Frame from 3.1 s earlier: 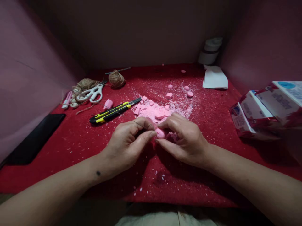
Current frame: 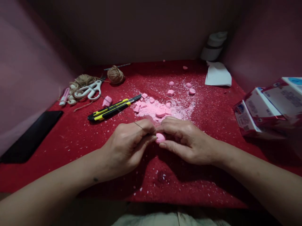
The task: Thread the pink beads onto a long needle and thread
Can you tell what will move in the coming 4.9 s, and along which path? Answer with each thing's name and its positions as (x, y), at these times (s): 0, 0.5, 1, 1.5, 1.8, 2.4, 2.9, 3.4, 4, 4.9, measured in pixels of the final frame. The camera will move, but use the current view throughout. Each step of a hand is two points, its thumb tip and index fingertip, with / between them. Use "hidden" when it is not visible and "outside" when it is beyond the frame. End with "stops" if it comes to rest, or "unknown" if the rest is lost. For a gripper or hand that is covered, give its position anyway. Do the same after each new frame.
pink oval bead with a hole: (160, 138) (158, 139) (157, 139) (159, 137) (160, 132) (162, 130) (167, 123) (167, 120) (162, 125) (159, 125)
long thin wire needle: (136, 124) (108, 65) (104, 77) (138, 125) (89, 72) (94, 82) (99, 90) (76, 86) (48, 83) (70, 61)
left hand: (154, 137)/(157, 141) (152, 135)/(152, 141) (151, 137)/(151, 143) (152, 136)/(153, 142) (157, 130)/(151, 136) (154, 131)/(157, 137) (155, 128)/(150, 134) (152, 124)/(148, 131) (152, 126)/(152, 135) (150, 122)/(146, 128)
right hand: (160, 141)/(159, 145) (159, 142)/(154, 144) (159, 141)/(155, 139) (160, 139)/(157, 140) (161, 135)/(158, 132) (162, 131)/(161, 132) (166, 123)/(165, 127) (166, 124)/(167, 118) (165, 129)/(162, 128) (161, 130)/(151, 119)

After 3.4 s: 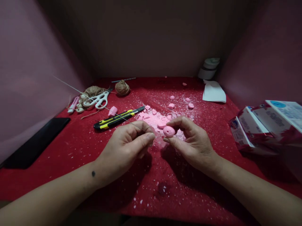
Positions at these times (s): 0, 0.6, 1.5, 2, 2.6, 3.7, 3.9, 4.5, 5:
pink oval bead with a hole: (169, 132) (164, 137) (162, 136) (162, 138) (162, 136) (163, 140) (164, 137) (164, 139) (162, 141)
long thin wire needle: (97, 102) (77, 99) (96, 83) (137, 128) (106, 89) (61, 182) (80, 172) (83, 164) (120, 141)
left hand: (156, 135)/(152, 142) (156, 137)/(155, 146) (154, 134)/(150, 139) (154, 137)/(154, 145) (156, 134)/(151, 139) (154, 141)/(157, 145) (148, 139)/(150, 143) (154, 141)/(156, 145) (156, 139)/(156, 147)
right hand: (168, 136)/(169, 131) (167, 140)/(165, 140) (163, 141)/(155, 130) (161, 145)/(159, 133) (163, 137)/(157, 135) (164, 135)/(165, 145) (165, 134)/(165, 141) (165, 134)/(166, 143) (163, 138)/(165, 146)

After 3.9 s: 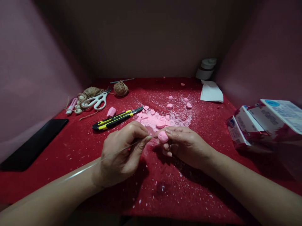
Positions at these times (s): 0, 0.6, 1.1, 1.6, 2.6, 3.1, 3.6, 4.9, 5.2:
long thin wire needle: (79, 172) (82, 164) (119, 141) (78, 110) (86, 130) (84, 129) (86, 149) (86, 139) (82, 103)
left hand: (147, 139)/(149, 142) (152, 141)/(154, 145) (155, 139)/(155, 147) (156, 138)/(156, 145) (155, 136)/(157, 138) (154, 137)/(158, 140) (150, 141)/(153, 147) (155, 137)/(159, 139) (153, 136)/(156, 139)
right hand: (164, 134)/(164, 141) (163, 133)/(165, 142) (161, 137)/(163, 146) (160, 139)/(158, 146) (164, 134)/(156, 129) (162, 138)/(154, 132) (159, 140)/(149, 136) (161, 138)/(153, 132) (162, 137)/(153, 131)

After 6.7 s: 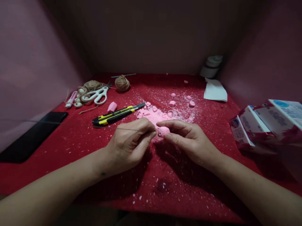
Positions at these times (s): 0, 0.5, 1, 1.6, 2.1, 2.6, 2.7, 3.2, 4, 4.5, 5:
long thin wire needle: (78, 125) (85, 79) (94, 74) (87, 104) (92, 79) (94, 91) (84, 89) (121, 125) (93, 107) (86, 177) (82, 134)
left hand: (153, 133)/(156, 139) (158, 132)/(158, 137) (156, 131)/(155, 134) (155, 133)/(159, 137) (157, 133)/(158, 137) (156, 132)/(157, 135) (156, 132)/(158, 137) (156, 133)/(158, 137) (161, 135)/(159, 140) (157, 136)/(160, 140) (159, 132)/(161, 135)
right hand: (164, 135)/(156, 125) (163, 136)/(156, 128) (165, 134)/(158, 127) (164, 135)/(157, 128) (164, 136)/(156, 129) (167, 132)/(161, 123) (166, 133)/(161, 124) (165, 137)/(160, 126) (164, 140)/(162, 131) (164, 135)/(164, 131) (165, 133)/(161, 126)

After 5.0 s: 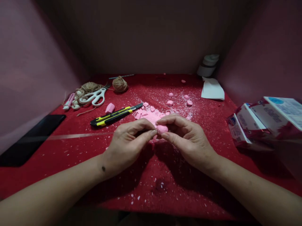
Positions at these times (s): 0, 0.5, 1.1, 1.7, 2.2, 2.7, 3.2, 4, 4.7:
pink oval bead with a hole: (162, 129) (160, 134) (162, 131) (162, 132) (166, 125) (160, 136) (158, 137) hidden hidden
long thin wire needle: (78, 136) (83, 156) (86, 122) (125, 127) (82, 112) (83, 115) (78, 122) (91, 123) (89, 122)
left hand: (156, 132)/(158, 135) (155, 134)/(157, 140) (156, 132)/(158, 137) (157, 134)/(158, 140) (151, 128)/(150, 132) (148, 125)/(147, 129) (150, 127)/(150, 130) (157, 129)/(158, 132) (156, 130)/(160, 131)
right hand: (162, 133)/(158, 126) (160, 136)/(157, 132) (160, 134)/(159, 128) (161, 135)/(160, 129) (168, 126)/(165, 119) (159, 140)/(160, 131) (161, 139)/(161, 138) (160, 126)/(161, 138) (160, 128)/(164, 136)

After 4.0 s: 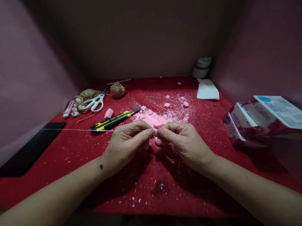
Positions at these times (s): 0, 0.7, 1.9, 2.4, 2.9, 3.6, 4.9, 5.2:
long thin wire needle: (90, 130) (88, 130) (86, 121) (88, 124) (66, 105) (59, 114) (69, 141) (70, 154)
left hand: (154, 132)/(155, 135) (153, 133)/(157, 133) (150, 138)/(151, 138) (152, 138)/(153, 139) (152, 141)/(151, 147) (151, 145)/(149, 150) (148, 135)/(148, 141) (148, 137)/(148, 143)
right hand: (157, 129)/(158, 141) (156, 131)/(161, 139) (154, 138)/(156, 147) (155, 139)/(156, 152) (151, 144)/(151, 151) (148, 151)/(153, 152) (160, 142)/(158, 140) (159, 141)/(157, 139)

